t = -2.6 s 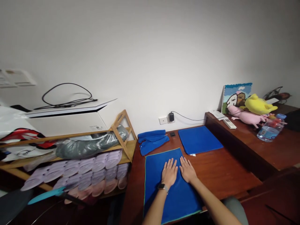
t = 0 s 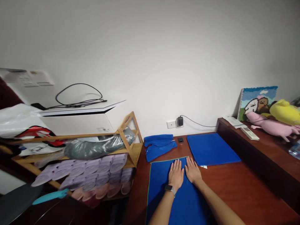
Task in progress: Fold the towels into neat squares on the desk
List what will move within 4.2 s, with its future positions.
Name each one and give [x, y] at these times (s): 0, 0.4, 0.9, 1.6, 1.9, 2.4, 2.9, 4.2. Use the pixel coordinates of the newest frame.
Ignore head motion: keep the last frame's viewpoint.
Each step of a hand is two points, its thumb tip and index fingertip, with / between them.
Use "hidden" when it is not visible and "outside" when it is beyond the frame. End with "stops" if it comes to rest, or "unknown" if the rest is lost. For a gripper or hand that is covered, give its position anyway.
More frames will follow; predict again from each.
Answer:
left hand: [183, 169]/[182, 161] [163, 166]/[163, 159] [162, 166]/[162, 158] [156, 181]/[154, 172] [168, 185]/[165, 172] [169, 198]/[166, 184] [198, 216]/[195, 194] unknown
right hand: [186, 165]/[187, 158] [186, 166]/[187, 158] [186, 164]/[187, 157] [186, 172]/[187, 163] [190, 181]/[192, 170] [194, 189]/[194, 177] [199, 213]/[197, 195] outside

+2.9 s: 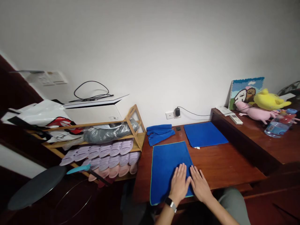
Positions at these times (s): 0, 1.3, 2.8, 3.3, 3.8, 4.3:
blue towel with green trim: [171, 170] [172, 166] [206, 112] [204, 135] [205, 137] [205, 137]
right hand: [190, 178]/[189, 167] [202, 186]/[196, 182] [229, 106]/[227, 107] [229, 146]/[226, 145] [223, 158]/[220, 154] [184, 164]/[181, 163]

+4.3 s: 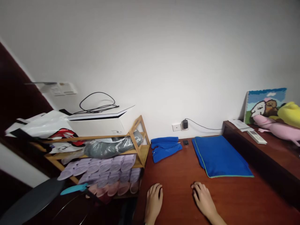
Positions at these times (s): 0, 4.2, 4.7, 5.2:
long plain blue towel: [166, 151] outside outside outside
left hand: [160, 189]/[163, 186] outside unknown
right hand: [195, 191]/[192, 189] outside outside outside/[277, 222]

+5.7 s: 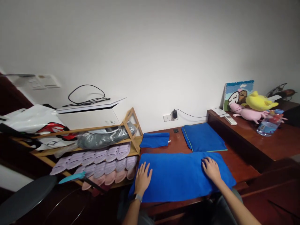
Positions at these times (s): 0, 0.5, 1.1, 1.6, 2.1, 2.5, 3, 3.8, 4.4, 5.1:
long plain blue towel: [180, 176] [181, 176] [180, 176] [180, 176] [179, 169] [178, 171] [180, 175] [183, 174] stops
left hand: [149, 168]/[148, 162] [146, 177]/[143, 172] [150, 169]/[148, 162] [150, 168]/[148, 161] [149, 169]/[148, 161] [150, 168]/[148, 161] [150, 166]/[150, 159] stops
right hand: [203, 161]/[202, 158] [204, 162]/[203, 156] [207, 160]/[207, 154] [207, 153]/[206, 149] [200, 144]/[201, 140] [201, 144]/[201, 140] [204, 155]/[206, 150] [215, 157]/[216, 151] [181, 158]/[181, 151] [215, 158]/[214, 151]

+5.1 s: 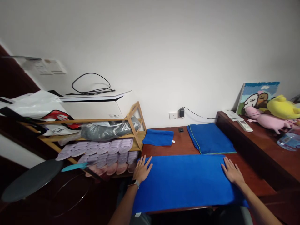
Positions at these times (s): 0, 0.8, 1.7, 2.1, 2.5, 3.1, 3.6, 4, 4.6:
left hand: [151, 164]/[151, 157] [147, 170]/[146, 161] [147, 167]/[147, 160] [148, 168]/[148, 160] [148, 169]/[148, 161] [147, 164]/[145, 158] stops
right hand: [223, 166]/[222, 157] [160, 168]/[160, 160] [222, 164]/[221, 158] [167, 164]/[167, 156] [174, 166]/[174, 158] [224, 163]/[225, 156] [176, 164]/[176, 156] [200, 165]/[200, 157] [222, 162]/[223, 156]

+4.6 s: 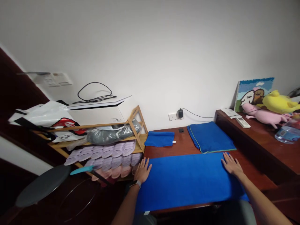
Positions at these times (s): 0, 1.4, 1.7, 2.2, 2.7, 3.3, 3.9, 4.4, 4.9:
long plain blue towel: [187, 180] [187, 180] [187, 180] [187, 180] [187, 180] [187, 180] [187, 180] [186, 178] [184, 172]
left hand: [150, 165]/[148, 159] [156, 163]/[156, 156] [156, 163]/[156, 156] [171, 173]/[172, 163] [164, 176]/[164, 166] [160, 189]/[163, 177] [155, 181]/[158, 174] [144, 160]/[145, 160] [142, 155]/[143, 156]
right hand: [223, 159]/[224, 153] [221, 158]/[222, 152] [220, 158]/[221, 152] [182, 170]/[181, 161] [224, 173]/[222, 164] [181, 185]/[179, 173] [237, 175]/[234, 168] unknown

